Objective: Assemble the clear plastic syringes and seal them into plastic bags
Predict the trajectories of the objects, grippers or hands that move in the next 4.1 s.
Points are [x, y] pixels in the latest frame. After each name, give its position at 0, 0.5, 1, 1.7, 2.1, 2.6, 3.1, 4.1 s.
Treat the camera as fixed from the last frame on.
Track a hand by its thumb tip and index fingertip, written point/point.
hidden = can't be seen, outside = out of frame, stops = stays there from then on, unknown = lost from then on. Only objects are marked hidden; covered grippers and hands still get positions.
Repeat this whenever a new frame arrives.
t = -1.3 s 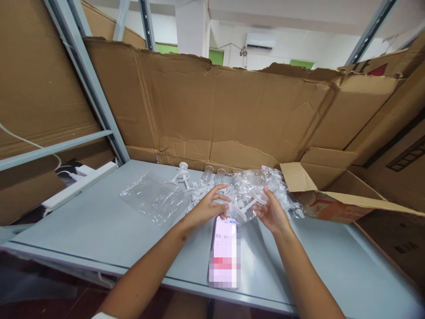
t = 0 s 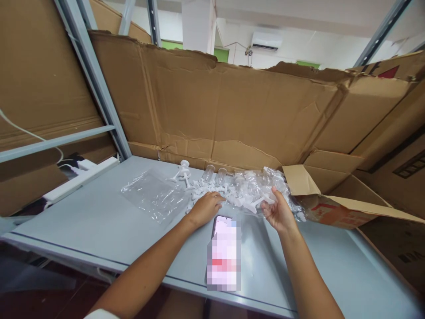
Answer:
clear plastic bag with syringe parts: [256, 197] [255, 198] [254, 198] [252, 197] [249, 197] [246, 200] [242, 204] [259, 160]
small white nozzle: hidden hidden hidden [214, 182] [228, 202] [230, 198] hidden hidden
left hand: [220, 204]/[226, 201] [213, 195]/[217, 190] [214, 195]/[219, 191] [215, 188]/[219, 180] [225, 206]/[234, 198] [226, 202]/[232, 194] [224, 202]/[226, 201] [213, 178]/[214, 175]

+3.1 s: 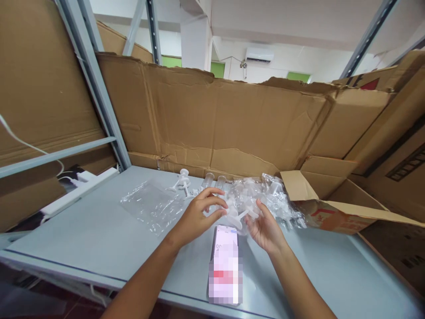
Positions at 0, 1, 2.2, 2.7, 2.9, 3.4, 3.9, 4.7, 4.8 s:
clear plastic bag with syringe parts: [242, 212] [257, 167] [251, 219] [249, 214] [249, 211] [254, 202] [249, 208] [261, 202] [289, 195]
small white nozzle: hidden hidden hidden hidden [211, 197] [220, 197] [232, 203] hidden hidden
left hand: [224, 211]/[226, 210] [213, 187]/[214, 184] [204, 211]/[208, 205] [203, 210]/[210, 208] [205, 203]/[213, 198] [214, 202]/[222, 194] [227, 217]/[235, 206] [214, 198]/[216, 196] [216, 210]/[220, 206]
right hand: [254, 202]/[249, 201] [271, 177]/[261, 171] [258, 206]/[253, 214] [259, 204]/[254, 211] [262, 202]/[256, 206] [271, 200]/[269, 202] [259, 204]/[255, 203] [280, 200]/[271, 198] [300, 198]/[291, 193]

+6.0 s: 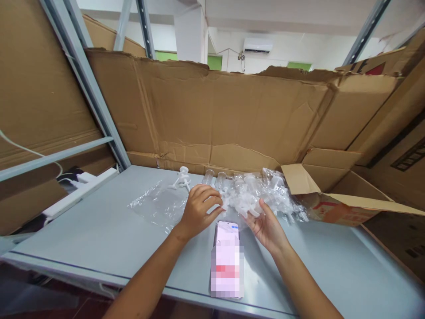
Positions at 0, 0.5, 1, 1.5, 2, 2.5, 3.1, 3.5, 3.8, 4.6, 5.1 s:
clear plastic bag with syringe parts: [244, 203] [253, 195] [239, 188] [216, 192] [230, 212] [227, 210] [236, 198] [239, 205] [241, 206] [224, 183] [215, 181]
left hand: [222, 207]/[222, 206] [210, 192]/[215, 183] [242, 198]/[236, 181] [223, 185]/[224, 175] [237, 201]/[250, 180] [232, 200]/[238, 175] [234, 217]/[230, 197] [237, 223]/[236, 203] [238, 224]/[238, 203] [222, 200]/[219, 188] [216, 194]/[213, 185]
right hand: [258, 201]/[255, 201] [270, 198]/[265, 197] [252, 206]/[244, 203] [236, 241]/[230, 234] [249, 219]/[244, 213] [234, 229]/[234, 214] [239, 211]/[241, 203] [251, 203]/[251, 202] [260, 200]/[257, 203] [243, 213]/[245, 218] [239, 219]/[243, 221]

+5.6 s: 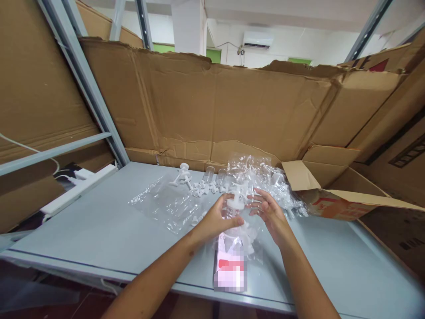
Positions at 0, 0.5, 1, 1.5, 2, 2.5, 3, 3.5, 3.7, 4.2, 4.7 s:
clear plastic bag with syringe parts: [241, 206] [240, 229] [234, 240] [234, 241] [233, 238] [233, 237] [234, 233] [243, 222] [243, 223] [244, 221] [237, 223]
left hand: [242, 220]/[236, 197] [231, 199]/[231, 188] [229, 197]/[234, 192] [230, 204]/[232, 205] [225, 202]/[230, 199] [215, 202]/[221, 209] [219, 196]/[222, 188] [233, 216]/[230, 214] [232, 212]/[228, 213] [231, 205]/[235, 191] [237, 207]/[236, 199]
right hand: [264, 201]/[255, 190] [253, 205]/[248, 198] [252, 204]/[245, 203] [252, 206]/[247, 202] [258, 206]/[251, 197] [257, 211]/[251, 212] [254, 208]/[251, 206] [264, 202]/[264, 199] [265, 201]/[266, 198] [262, 202]/[263, 200] [247, 209]/[245, 199]

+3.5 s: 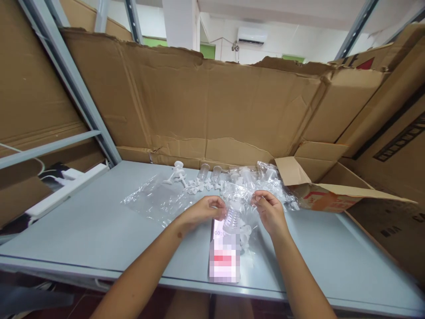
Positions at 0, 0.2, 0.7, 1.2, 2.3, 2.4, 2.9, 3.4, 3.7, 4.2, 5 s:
clear plastic bag with syringe parts: [236, 217] [237, 218] [237, 216] [231, 218] [232, 209] [232, 208] [233, 214] [225, 216] [225, 214] [225, 215] [227, 217]
left hand: [227, 211]/[225, 210] [226, 208]/[222, 209] [224, 200]/[229, 187] [231, 202]/[230, 195] [222, 195]/[223, 192] [221, 196]/[221, 193] [228, 202]/[227, 202] [219, 193]/[211, 201] [220, 193]/[214, 199] [220, 192]/[213, 200] [224, 195]/[218, 203]
right hand: [257, 197]/[257, 194] [258, 196]/[259, 193] [255, 197]/[256, 195] [241, 204]/[238, 195] [250, 198]/[245, 194] [253, 197]/[248, 192] [243, 203]/[240, 200] [247, 208]/[238, 200] [247, 207]/[239, 196] [245, 202]/[239, 200] [241, 205]/[239, 205]

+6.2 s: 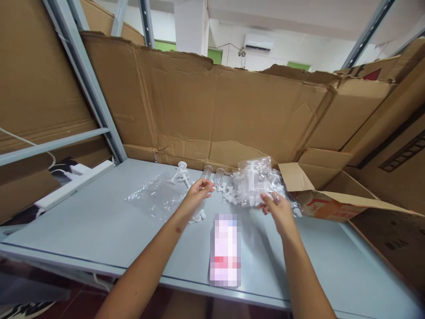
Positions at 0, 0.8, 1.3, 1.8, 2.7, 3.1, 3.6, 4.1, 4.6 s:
clear plastic bag with syringe parts: [254, 183] [263, 182] stops
clear syringe barrel: [207, 173] [207, 173] [208, 173] [245, 195] [255, 193] [245, 196] [242, 199] stops
white syringe tip cap: hidden hidden hidden hidden [222, 187] [219, 189] [218, 195] stops
left hand: [213, 185]/[212, 186] [199, 188]/[200, 182] [207, 178]/[205, 173] [233, 202]/[234, 187] [223, 192]/[219, 183] [221, 192]/[218, 187] [223, 197]/[224, 192] [223, 200]/[225, 195] [224, 200]/[222, 197]
right hand: [261, 194]/[266, 198] [278, 185]/[286, 185] [246, 201]/[243, 193] [248, 197]/[254, 181] [255, 197]/[261, 188] [247, 200]/[251, 191] [243, 207]/[247, 195] [244, 202]/[245, 194] [243, 201]/[244, 197]

